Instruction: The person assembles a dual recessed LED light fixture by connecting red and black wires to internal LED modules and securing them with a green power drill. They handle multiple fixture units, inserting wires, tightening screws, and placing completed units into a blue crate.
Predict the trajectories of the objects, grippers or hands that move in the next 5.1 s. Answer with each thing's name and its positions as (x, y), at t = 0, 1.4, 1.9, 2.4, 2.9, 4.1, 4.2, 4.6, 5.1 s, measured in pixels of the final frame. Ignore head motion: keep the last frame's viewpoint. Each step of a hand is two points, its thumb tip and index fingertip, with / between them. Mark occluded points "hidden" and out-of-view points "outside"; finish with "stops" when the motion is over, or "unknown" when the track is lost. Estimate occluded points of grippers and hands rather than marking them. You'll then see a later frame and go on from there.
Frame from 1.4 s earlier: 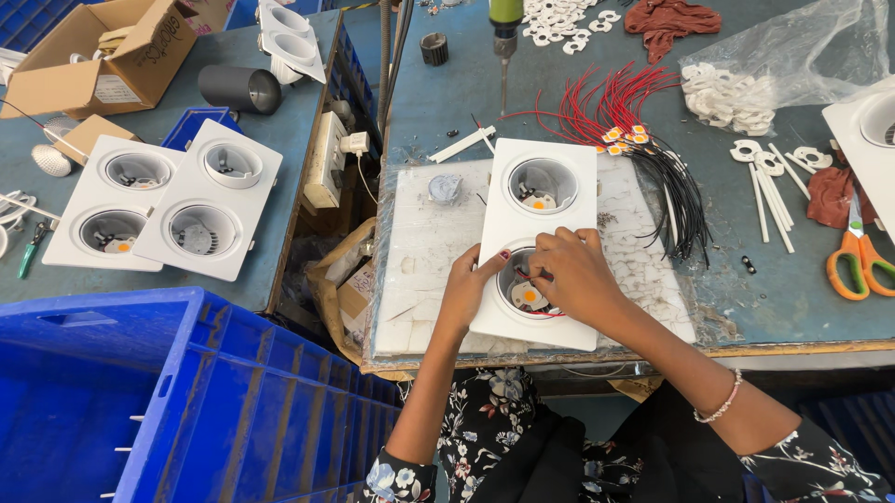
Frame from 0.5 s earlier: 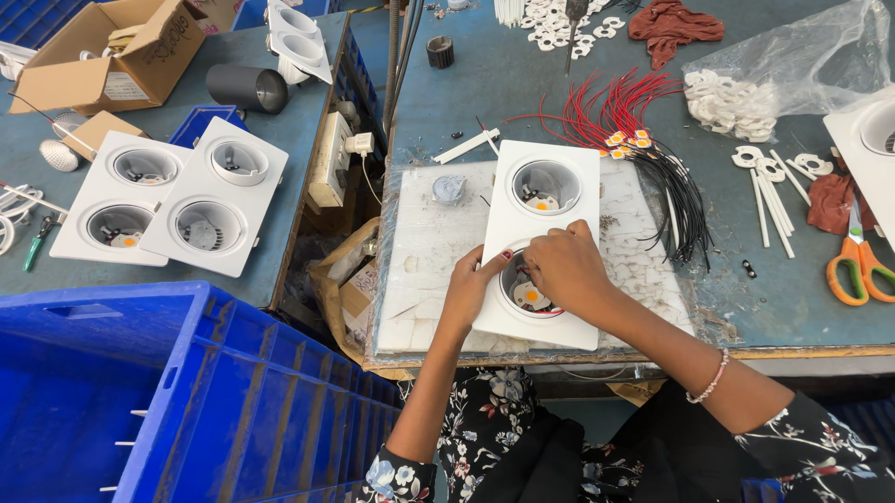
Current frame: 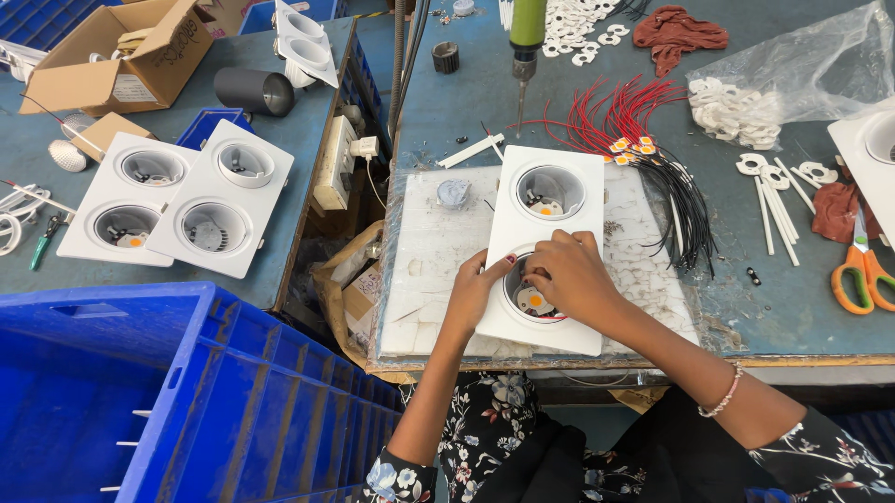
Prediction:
left hand: (510, 259)/(514, 259) (516, 263)/(505, 243) (522, 269)/(526, 265) (518, 263)/(506, 235) (513, 258)/(480, 234) (504, 270)/(508, 240) (503, 260)/(502, 231) (468, 230)/(475, 216) (507, 277)/(510, 259)
right hand: (526, 280)/(531, 282) (536, 265)/(540, 257) (544, 271)/(543, 270) (543, 285)/(551, 280) (542, 287)/(553, 289) (526, 280)/(536, 284) (522, 280)/(536, 285) (535, 274)/(538, 274) (552, 299)/(555, 306)

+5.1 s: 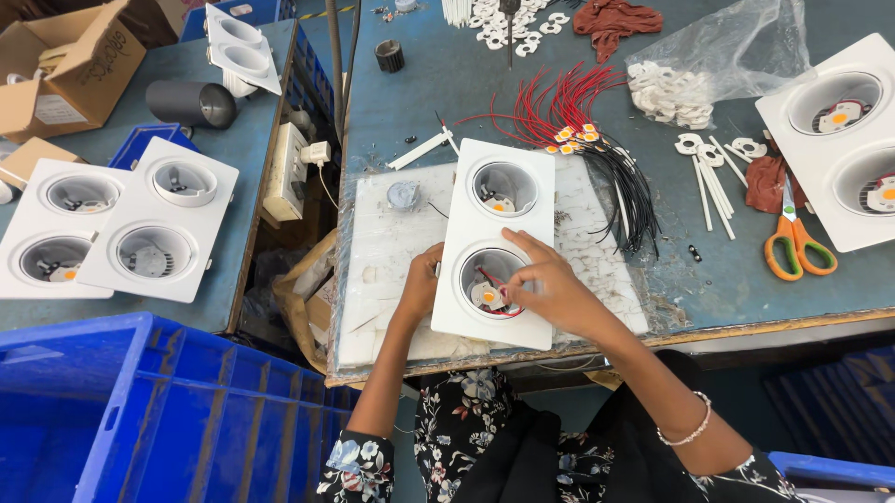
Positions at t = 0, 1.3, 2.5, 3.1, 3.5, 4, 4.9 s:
white dual recessed light fixture: (496, 240) (498, 238) (535, 279) stops
left hand: (465, 275)/(466, 257) (387, 245)/(369, 237) (480, 293)/(476, 294) (455, 282)/(458, 279) (455, 278)/(461, 274) (471, 269)/(472, 274) (471, 270)/(476, 276)
right hand: (504, 295)/(509, 301) (552, 207)/(534, 211) (573, 323)/(556, 333) (571, 323)/(556, 338) (570, 320)/(559, 341) (572, 387)/(574, 383) (679, 379)/(691, 385)

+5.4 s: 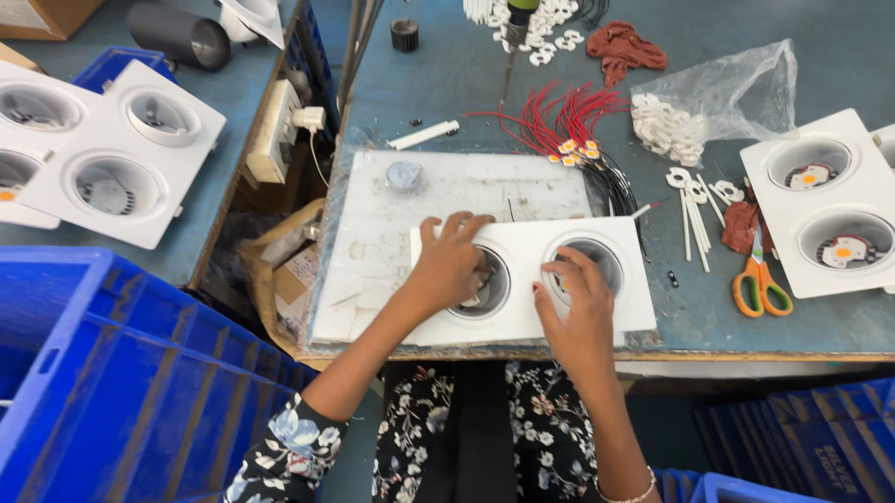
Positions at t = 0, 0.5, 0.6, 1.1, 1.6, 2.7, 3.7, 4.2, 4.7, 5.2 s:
white dual recessed light fixture: (529, 279) (529, 281) (526, 283) (552, 348) (558, 329) (529, 272) stops
thin white sleeve tube: hidden hidden hidden hidden hidden hidden hidden hidden (696, 223) (617, 98)
left hand: (478, 278)/(479, 279) (427, 231)/(402, 207) (414, 249)/(437, 251) (446, 275)/(487, 296) (431, 261)/(474, 269) (416, 258)/(431, 295) (502, 211)/(503, 210) (510, 192)/(510, 185) (514, 190)/(515, 184) (519, 188)/(523, 170)
right hand: (536, 290)/(541, 272) (607, 271)/(608, 262) (611, 273)/(613, 264) (673, 325)/(689, 295) (667, 328)/(681, 307) (602, 254)/(599, 249) (606, 232)/(599, 239) (660, 233)/(677, 233) (672, 240)/(697, 240) (614, 136)/(609, 114)

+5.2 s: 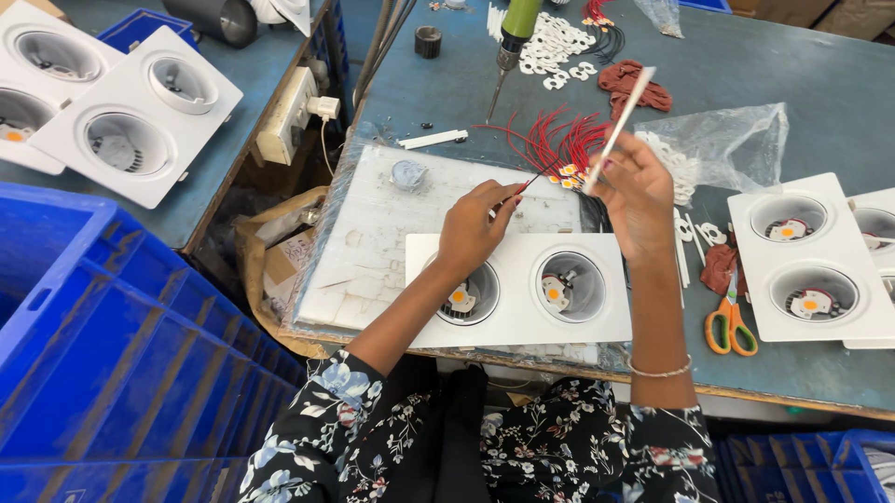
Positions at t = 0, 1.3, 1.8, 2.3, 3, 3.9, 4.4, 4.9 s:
thin white sleeve tube: (618, 130) (599, 143) (560, 148) (492, 184) (488, 193) (482, 198) (482, 201) (482, 205)
left hand: (516, 200)/(523, 184) (518, 205)/(524, 194) (512, 202)/(502, 163) (480, 187)/(486, 182) (470, 243)/(478, 247) (464, 244)/(473, 243) (466, 252)/(475, 253) (465, 259)/(474, 258)
right hand: (611, 164)/(609, 143) (568, 162)/(570, 160) (530, 180)/(525, 175) (482, 233)/(477, 234) (476, 227)/(478, 230) (473, 221)/(473, 225) (468, 225)/(478, 231) (473, 236)/(478, 243)

